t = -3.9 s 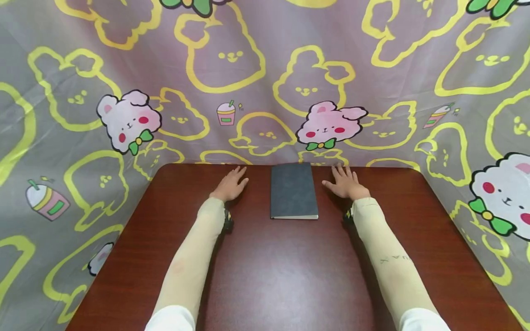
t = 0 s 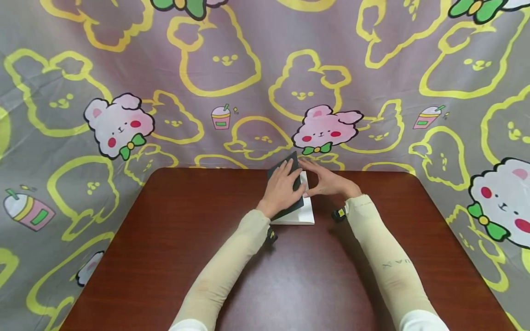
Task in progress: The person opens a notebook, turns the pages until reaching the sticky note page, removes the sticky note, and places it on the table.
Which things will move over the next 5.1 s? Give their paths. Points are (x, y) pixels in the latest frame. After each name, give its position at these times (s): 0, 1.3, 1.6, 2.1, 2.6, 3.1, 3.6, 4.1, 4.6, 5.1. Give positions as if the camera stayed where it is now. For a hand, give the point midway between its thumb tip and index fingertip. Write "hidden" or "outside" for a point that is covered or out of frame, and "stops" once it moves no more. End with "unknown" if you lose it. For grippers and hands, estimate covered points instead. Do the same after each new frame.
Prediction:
dark blue notebook: (290, 194) (285, 194) (283, 195) (276, 193) (269, 194) stops
left hand: (303, 176) (273, 169) (263, 169) (244, 175) (231, 194) (254, 192) (258, 194) (259, 194) (259, 194) (265, 199)
right hand: (300, 179) (299, 193) stops

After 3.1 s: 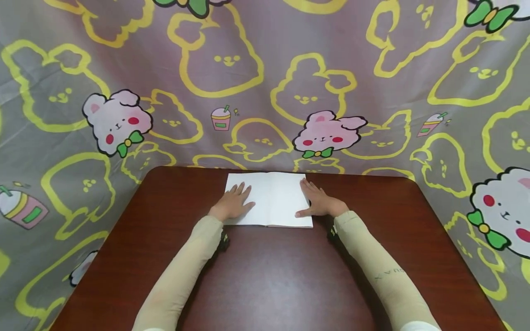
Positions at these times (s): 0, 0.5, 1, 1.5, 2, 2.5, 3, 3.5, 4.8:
left hand: (252, 195) (256, 197) (257, 197) (257, 197) (263, 203) (276, 211) (274, 211) (275, 214) (268, 220)

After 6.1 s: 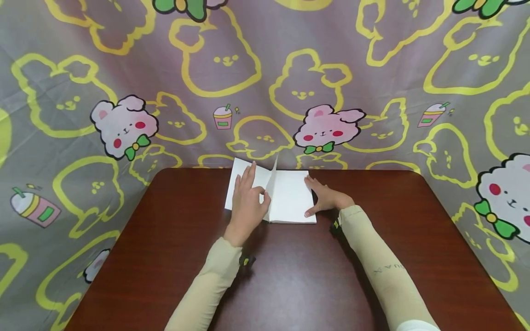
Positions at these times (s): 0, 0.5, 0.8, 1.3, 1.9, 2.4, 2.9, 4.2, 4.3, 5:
left hand: (264, 194) (254, 194) (243, 195) (227, 208) (224, 216) (258, 203) (269, 196) (264, 199) (262, 200) (271, 210)

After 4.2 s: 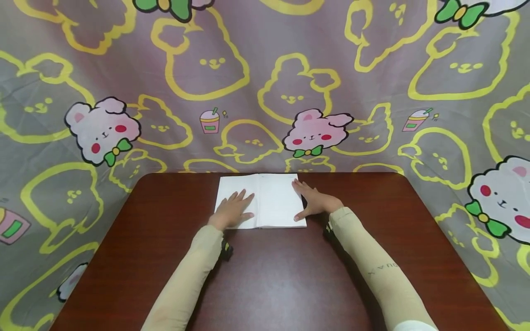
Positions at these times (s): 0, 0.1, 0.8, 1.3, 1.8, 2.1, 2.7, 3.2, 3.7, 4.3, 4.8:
left hand: (253, 204) (251, 205) (261, 215) (268, 219) (264, 218) (262, 218) (255, 226) (256, 225) (256, 220) (248, 200) (245, 197)

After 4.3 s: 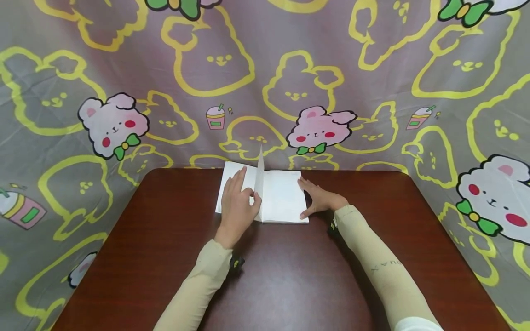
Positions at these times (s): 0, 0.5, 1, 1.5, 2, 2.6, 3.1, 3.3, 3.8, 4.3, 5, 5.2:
left hand: (252, 195) (249, 192) (236, 195) (220, 207) (218, 212) (228, 203) (262, 191) (261, 193) (259, 195) stops

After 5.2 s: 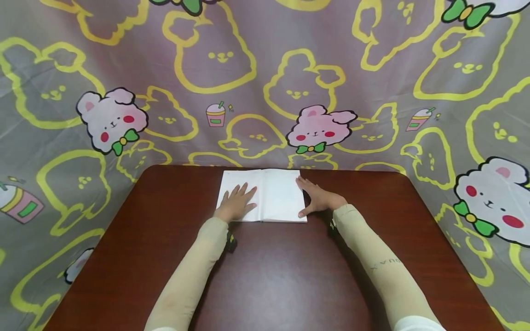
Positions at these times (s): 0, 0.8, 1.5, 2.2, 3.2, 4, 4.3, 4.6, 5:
left hand: (256, 196) (259, 214) (259, 219) (255, 219) (259, 208) (255, 190) (252, 192) (249, 194) (239, 195)

